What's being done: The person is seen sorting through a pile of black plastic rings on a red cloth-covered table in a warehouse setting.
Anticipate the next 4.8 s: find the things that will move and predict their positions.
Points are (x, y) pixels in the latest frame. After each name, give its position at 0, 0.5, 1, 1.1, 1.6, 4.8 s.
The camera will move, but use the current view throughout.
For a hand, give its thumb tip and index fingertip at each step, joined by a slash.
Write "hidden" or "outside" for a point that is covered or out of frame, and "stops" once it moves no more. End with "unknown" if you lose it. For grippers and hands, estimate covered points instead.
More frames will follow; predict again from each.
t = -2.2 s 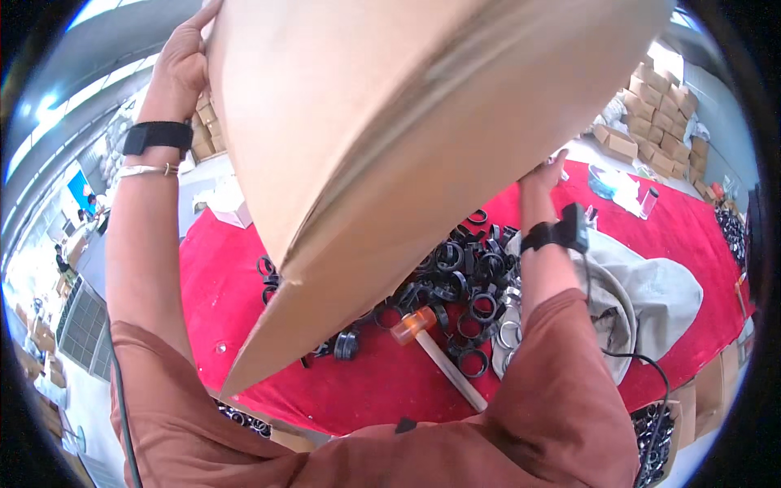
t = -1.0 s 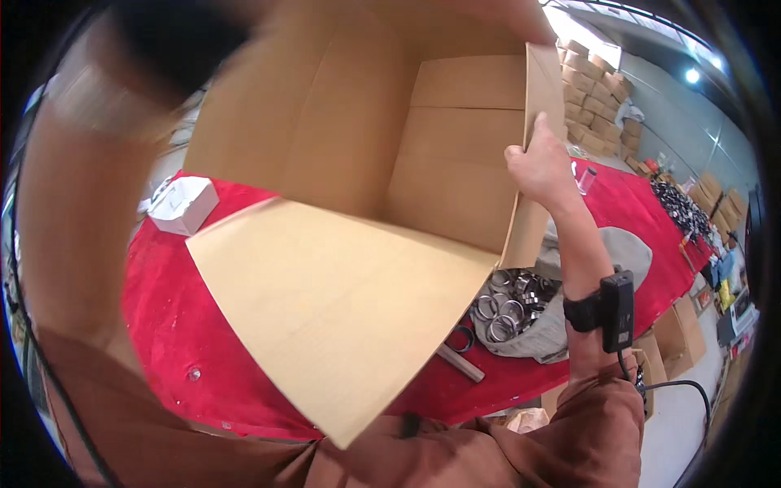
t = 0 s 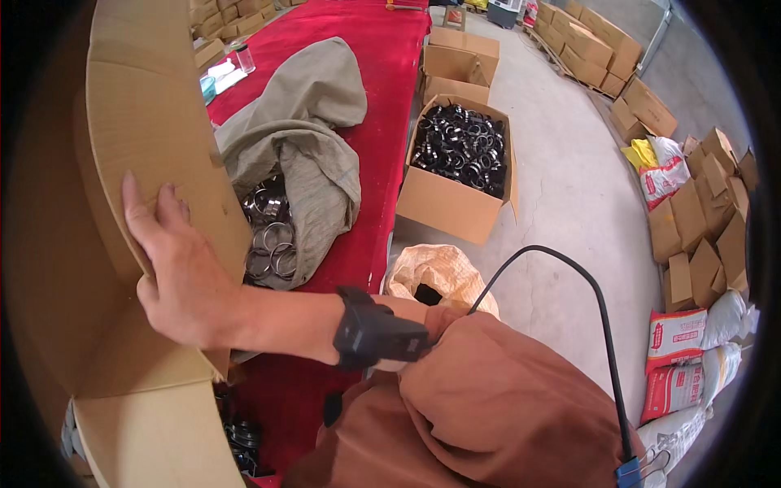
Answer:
large empty cardboard box: (116, 256) (124, 171) (420, 42) (516, 47) (513, 94) hidden
left hand: (97, 322)/(122, 297) (158, 50)/(230, 39) (213, 169)/(267, 169) (207, 223)/(252, 223) (221, 314)/(251, 311) unknown
right hand: (147, 269)/(137, 166) (253, 94)/outside (559, 55)/(575, 42) (563, 64)/(572, 54) (549, 125)/(544, 128) unknown

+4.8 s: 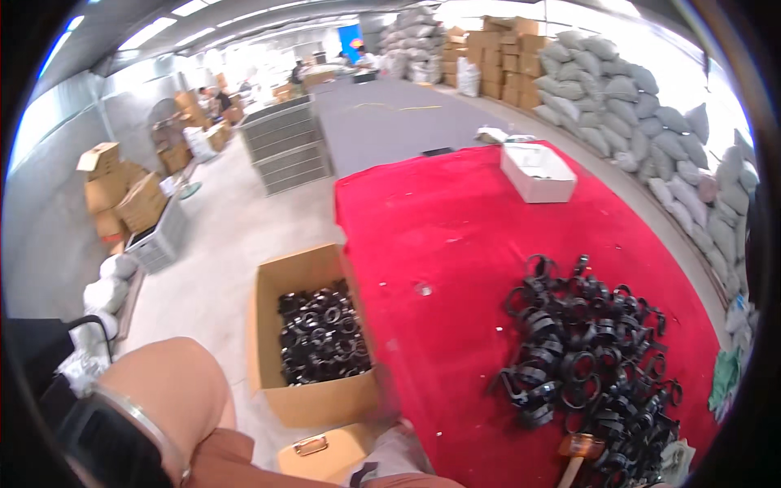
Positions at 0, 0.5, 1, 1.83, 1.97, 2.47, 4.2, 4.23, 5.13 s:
orange mallet with wooden handle: (574, 466) (574, 466) (574, 466) (557, 479) (556, 478) hidden hidden hidden hidden

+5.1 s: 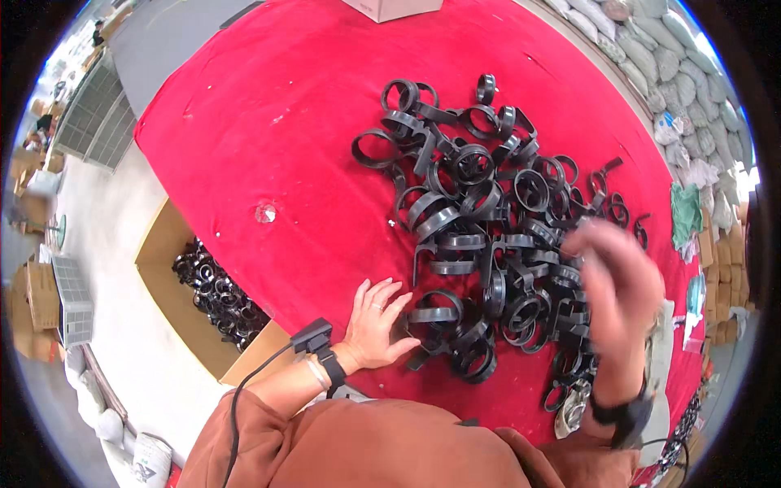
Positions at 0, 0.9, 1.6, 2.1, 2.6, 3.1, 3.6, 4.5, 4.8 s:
black plastic ring with bracket: (433, 317) (433, 317) (452, 309) (469, 326) (463, 327) (385, 257) (408, 275) (356, 218) (357, 216)
black plastic ring with bracket: hidden hidden hidden hidden hidden (461, 311) (462, 306) (398, 245) (398, 242)
black plastic ring with bracket: hidden hidden hidden hidden hidden hidden hidden (442, 297) (457, 320)
left hand: (420, 341)/(414, 296) (410, 328)/(404, 288) (427, 313)/(433, 286) (429, 329)/(453, 321) (432, 342)/(443, 318) (389, 290)/(381, 273) (412, 300)/(412, 287) (374, 256)/(366, 230) (364, 237)/(348, 216)
right hand: (597, 260)/(591, 237) outside/(479, 481) (468, 334)/(496, 326) (483, 335)/(473, 323) (479, 333)/(470, 321) (445, 341)/(458, 328) (473, 331)/(469, 319) (446, 309)/(462, 317) (441, 313)/(430, 313)

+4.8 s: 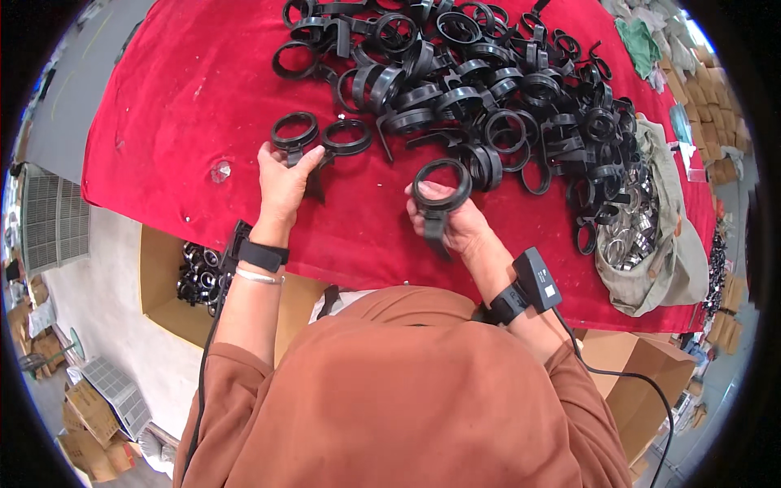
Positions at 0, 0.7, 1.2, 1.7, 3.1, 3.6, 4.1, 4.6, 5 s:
black plastic ring with bracket: (294, 131) (235, 158) stops
black plastic ring with bracket: (442, 184) (442, 188) (370, 151) (313, 179) stops
black plastic ring with bracket: (476, 167) (476, 167) (477, 172) (484, 225) (441, 175) (598, 240) (549, 373) hidden hidden
black plastic ring with bracket: (491, 167) (491, 167) (492, 174) (481, 238) (460, 210) (460, 210) (443, 203) (417, 183) (424, 185)
left hand: (312, 149)/(289, 141) (420, 235)/(405, 233) (385, 194)/(366, 157) (461, 239)/(463, 219) (414, 207)/(410, 186) (443, 250)/(466, 207) (409, 218)/(438, 212) (394, 222)/(415, 196) (449, 245)/(462, 226)
right hand: (422, 184)/(412, 189) (431, 198)/(421, 202) (483, 200)/(494, 184) (513, 239)/(504, 221) (490, 195)/(494, 184) (612, 266)/(605, 258) (553, 382)/(553, 382) (588, 266)/(594, 257) (500, 189)/(502, 160)

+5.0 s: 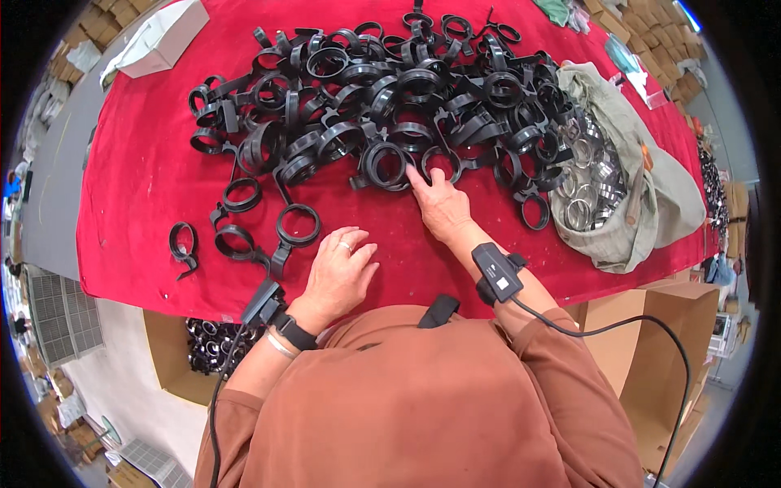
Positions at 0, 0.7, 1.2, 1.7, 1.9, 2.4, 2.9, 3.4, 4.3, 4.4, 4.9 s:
black plastic ring with bracket: (386, 165) (426, 209) (403, 176) (389, 186) (381, 209) (367, 207) hidden hidden hidden hidden hidden
black plastic ring with bracket: (441, 166) (463, 243) (456, 210) (438, 216) (419, 245) (379, 271) stops
black plastic ring with bracket: hidden hidden hidden (442, 165) (442, 165) (442, 163) (467, 172) (461, 215) (454, 235) stops
black plastic ring with bracket: hidden hidden hidden hidden hidden (409, 163) (428, 170) (440, 181) (424, 209) stops
black plastic ring with bracket: hidden hidden hidden hidden hidden hidden hidden hidden (358, 210) (361, 210) (383, 224)
left hand: (371, 268)/(374, 247) (406, 234)/(410, 188) (405, 220)/(404, 203) (408, 244)/(400, 210) (401, 276)/(390, 237) (364, 257)/(346, 216) (407, 197)/(397, 148) (415, 189)/(415, 180) (324, 181)/(310, 189) (335, 183)/(322, 192) (348, 209)/(341, 201)
right hand: (421, 197)/(411, 169) (444, 199)/(442, 206) (469, 171)/(455, 178) (458, 180)/(451, 187) (438, 211)/(432, 219) (437, 191)/(451, 142) (465, 201)/(470, 190) (473, 241)/(470, 232) (362, 216)/(373, 197) (369, 206)/(385, 192) (393, 216)/(398, 204)

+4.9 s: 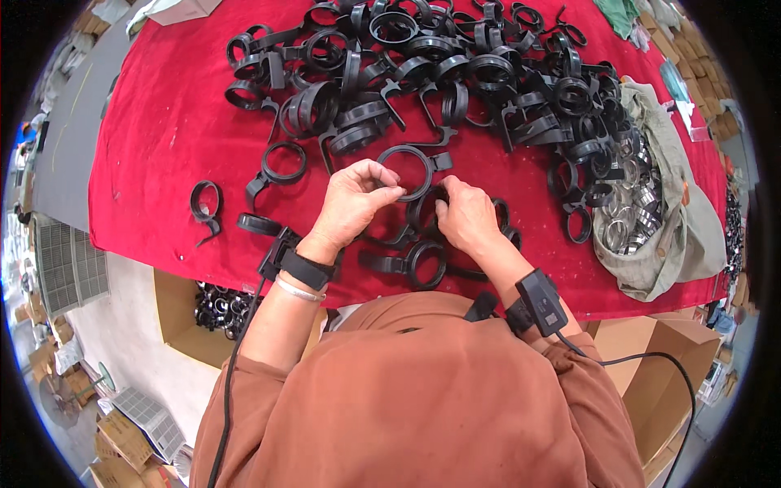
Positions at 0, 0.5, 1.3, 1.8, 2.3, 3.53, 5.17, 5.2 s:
black plastic ring with bracket: (404, 172) (384, 165) (421, 221) (347, 221) stops
black plastic ring with bracket: hidden hidden (353, 137) (357, 131) (388, 136) (377, 185) stops
black plastic ring with bracket: hidden hidden (360, 114) (363, 108) (423, 182) (502, 219) hidden hidden
black plastic ring with bracket: hidden hidden hidden hidden (298, 113) (298, 113) (385, 117) (388, 118)
left hand: (400, 192)/(394, 182) (378, 174)/(376, 152) (409, 205)/(412, 186) (328, 156)/(311, 146) (370, 163)/(389, 166) (383, 190)/(384, 185) (355, 161)/(359, 154) (357, 162)/(361, 155)
right hand: (441, 203)/(448, 191) (445, 201)/(447, 185) (471, 167)/(479, 159) (381, 137)/(370, 120) (428, 167)/(436, 131) (500, 218)/(497, 220) (435, 121)/(422, 119) (429, 120)/(419, 120)

